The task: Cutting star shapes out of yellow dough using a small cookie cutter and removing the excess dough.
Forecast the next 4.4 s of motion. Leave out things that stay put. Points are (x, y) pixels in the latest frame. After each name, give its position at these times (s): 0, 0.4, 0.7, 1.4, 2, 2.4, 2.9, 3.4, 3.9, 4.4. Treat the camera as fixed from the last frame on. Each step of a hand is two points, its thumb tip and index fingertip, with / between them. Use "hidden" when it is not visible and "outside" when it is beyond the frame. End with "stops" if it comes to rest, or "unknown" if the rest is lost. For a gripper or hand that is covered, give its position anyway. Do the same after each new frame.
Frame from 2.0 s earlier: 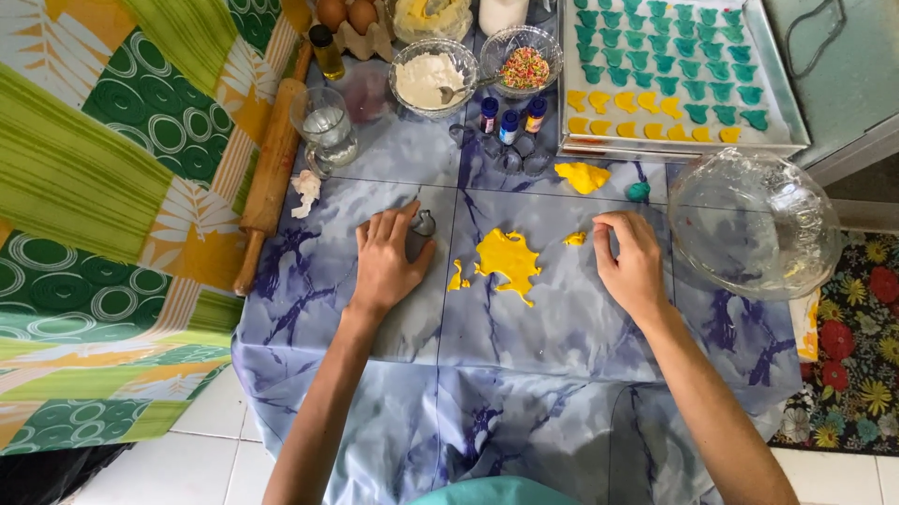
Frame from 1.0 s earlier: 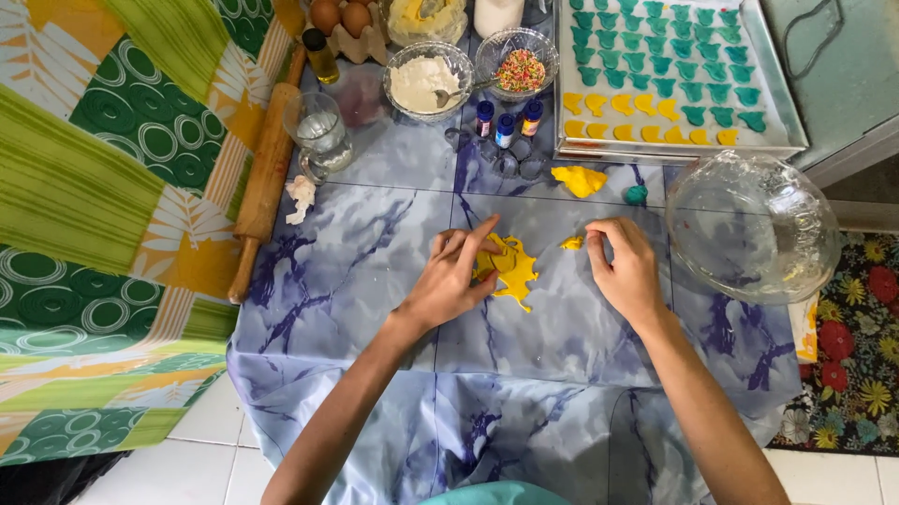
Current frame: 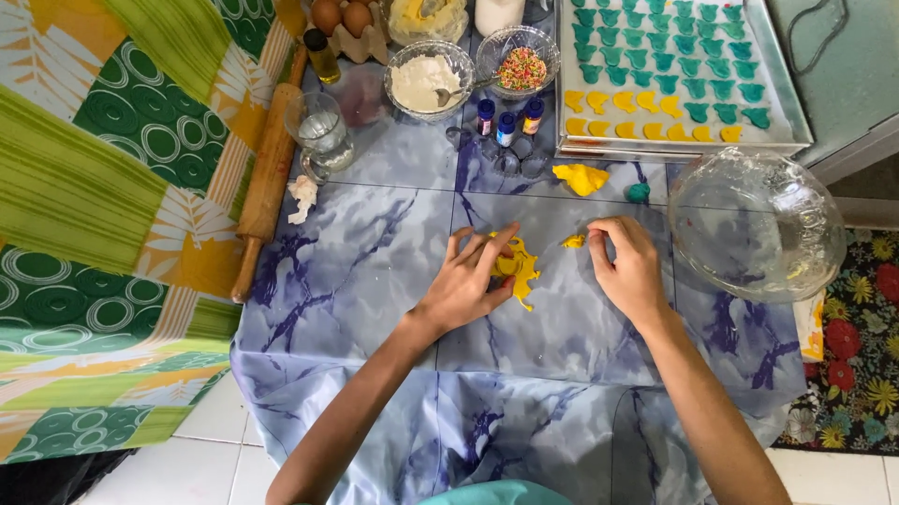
left hand: (509, 275)/(517, 226) (505, 277)/(517, 228) (504, 276)/(517, 226) (473, 272)/(508, 267) (480, 276)/(510, 271) (480, 276)/(508, 275) (481, 275)/(506, 278) (486, 284)/(514, 263) (491, 291)/(513, 269) (492, 289)/(514, 269)
right hand: (592, 227)/(588, 229) (593, 227)/(588, 229) (593, 228)/(587, 231) (546, 277)/(531, 271) (549, 284)/(525, 272) (544, 283)/(524, 274) (541, 284)/(521, 275) (535, 286)/(514, 270) stops

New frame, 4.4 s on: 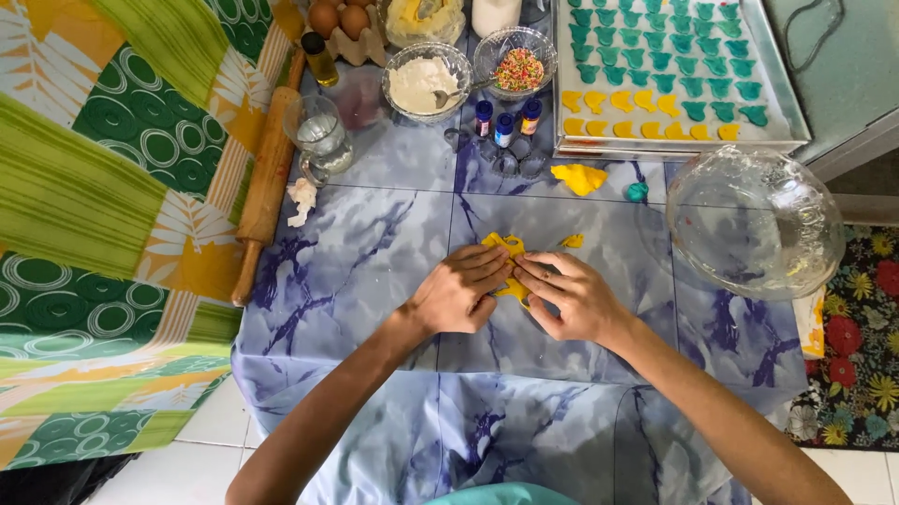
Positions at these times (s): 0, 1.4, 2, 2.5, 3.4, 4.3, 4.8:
left hand: (491, 289)/(512, 269) (500, 246)/(498, 244) (502, 241)/(503, 244) stops
right hand: (530, 291)/(511, 274) (529, 291)/(506, 272) (527, 292)/(505, 274) (518, 297)/(498, 271) (508, 295)/(511, 279) (531, 272)/(527, 252) (511, 288)/(505, 275)

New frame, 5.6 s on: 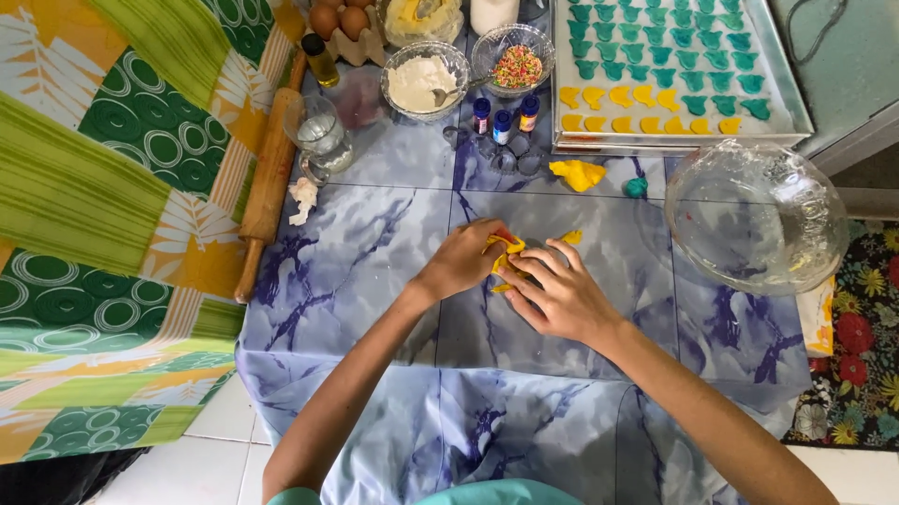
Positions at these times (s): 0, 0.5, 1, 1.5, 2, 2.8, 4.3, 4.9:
left hand: (501, 241)/(510, 242) (504, 244)/(511, 239) (506, 272)/(509, 236) stops
right hand: (506, 291)/(505, 276) (521, 258)/(516, 232) (520, 247)/(519, 237) (527, 240)/(524, 233) (532, 263)/(531, 241) (535, 269)/(546, 238) (522, 276)/(546, 240) (523, 286)/(546, 246)

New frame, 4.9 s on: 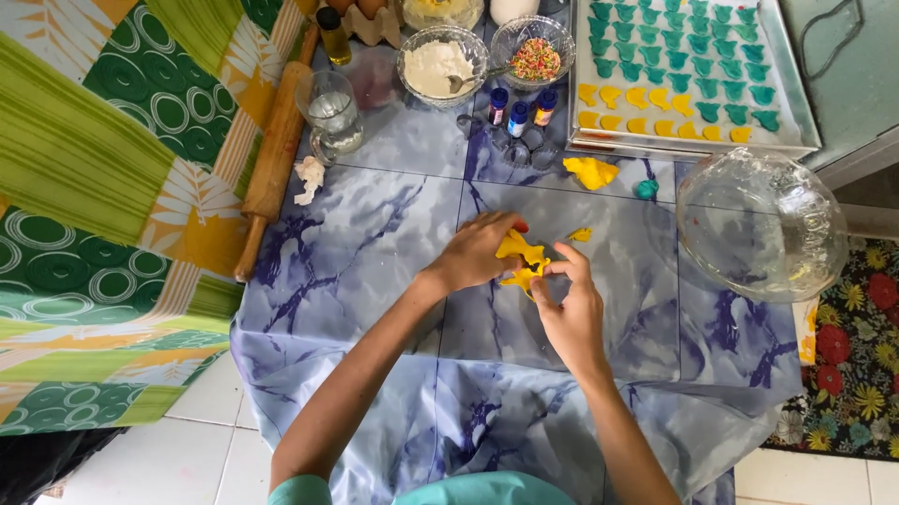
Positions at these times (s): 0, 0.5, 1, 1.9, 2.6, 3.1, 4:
flat sheet of yellow dough: (521, 258) (516, 257) (497, 244) (472, 212) (453, 208) stops
left hand: (520, 263)/(522, 222) (509, 261)/(524, 228) (506, 262)/(512, 224) (468, 225)/(471, 189) (524, 268)/(529, 253) (523, 267)/(533, 257) (523, 269)/(526, 253)
right hand: (532, 282)/(558, 244) (528, 271)/(552, 239) (525, 240)/(509, 226) (565, 240)/(561, 233) stops

